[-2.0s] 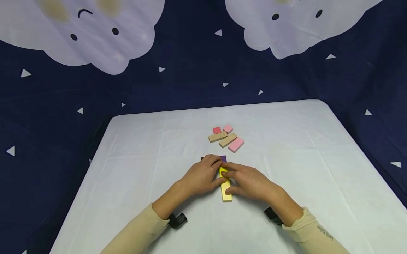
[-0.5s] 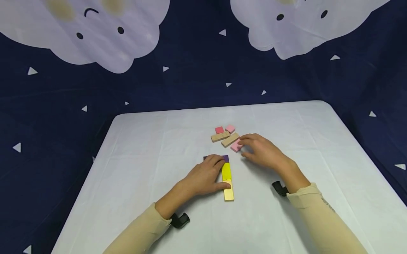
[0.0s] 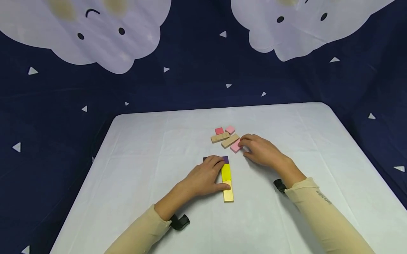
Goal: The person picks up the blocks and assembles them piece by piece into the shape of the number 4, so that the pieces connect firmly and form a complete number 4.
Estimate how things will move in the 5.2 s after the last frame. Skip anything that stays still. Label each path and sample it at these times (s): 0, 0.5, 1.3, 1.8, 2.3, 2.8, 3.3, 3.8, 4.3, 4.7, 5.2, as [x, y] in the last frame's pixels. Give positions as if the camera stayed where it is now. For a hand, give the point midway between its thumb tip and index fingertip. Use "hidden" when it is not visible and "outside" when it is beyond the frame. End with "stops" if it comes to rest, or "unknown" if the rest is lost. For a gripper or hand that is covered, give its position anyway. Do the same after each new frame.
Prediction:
pink rectangular block: [237, 147] [237, 146] [239, 148] [239, 149] [238, 154] [238, 158] stops
right hand: [243, 150] [241, 148] [241, 149] [242, 150] [241, 155] [240, 159] [238, 161] [237, 155] [234, 147] [234, 144] [233, 142]

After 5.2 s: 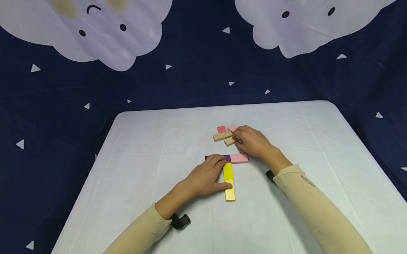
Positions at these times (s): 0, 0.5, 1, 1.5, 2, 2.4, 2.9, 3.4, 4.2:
long natural wood block: [231, 141] [231, 140] [231, 140] [230, 142] [226, 143] [223, 142] stops
right hand: [235, 141] [234, 142] [234, 141] [232, 142] [228, 144] [225, 144] [221, 142] stops

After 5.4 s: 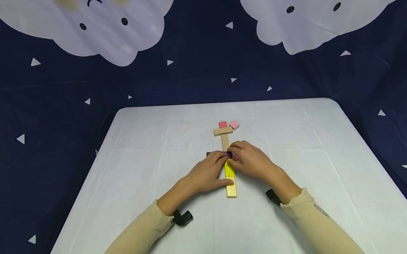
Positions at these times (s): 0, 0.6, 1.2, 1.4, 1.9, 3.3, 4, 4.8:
left hand: [231, 169] [231, 169] [231, 169] [230, 169] [230, 170] [222, 140] [230, 126] [236, 122]
right hand: [229, 158] [229, 166] stops

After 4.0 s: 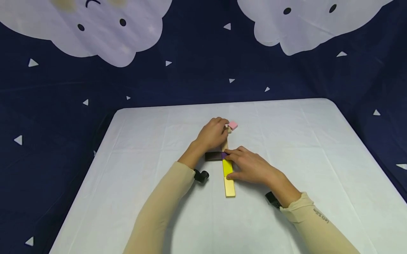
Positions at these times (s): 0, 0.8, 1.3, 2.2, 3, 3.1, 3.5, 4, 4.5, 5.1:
light pink square block: [233, 126] [234, 125] [234, 125] [232, 125] [225, 125] [221, 128] [208, 138] [199, 152] [199, 157] [200, 157]
left hand: [228, 126] [234, 123] [236, 124] [232, 125] [227, 126] [223, 129] [211, 138] [201, 154] [201, 157] [202, 158]

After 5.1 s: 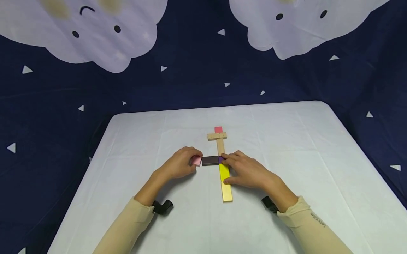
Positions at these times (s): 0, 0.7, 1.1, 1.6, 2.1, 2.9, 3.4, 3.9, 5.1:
long natural wood block: [217, 136] [217, 136] [217, 136] [217, 136] [216, 135] [214, 133] [206, 135] [204, 142] [199, 145]
left hand: [198, 162] [200, 161] [201, 149] [209, 137] [213, 134] [213, 133] [208, 134] [207, 140] [202, 143]

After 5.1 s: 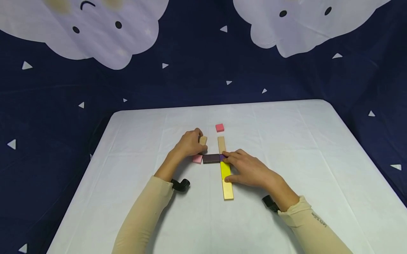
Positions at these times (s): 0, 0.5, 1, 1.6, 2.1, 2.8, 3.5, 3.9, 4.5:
coral red square block: [219, 128] [219, 128] [219, 128] [219, 128] [219, 128] [220, 127] [213, 129] [210, 130] [205, 134]
left hand: [204, 141] [204, 143] [206, 137] [214, 129] [219, 129] [220, 128] [214, 130] [211, 131] [205, 134]

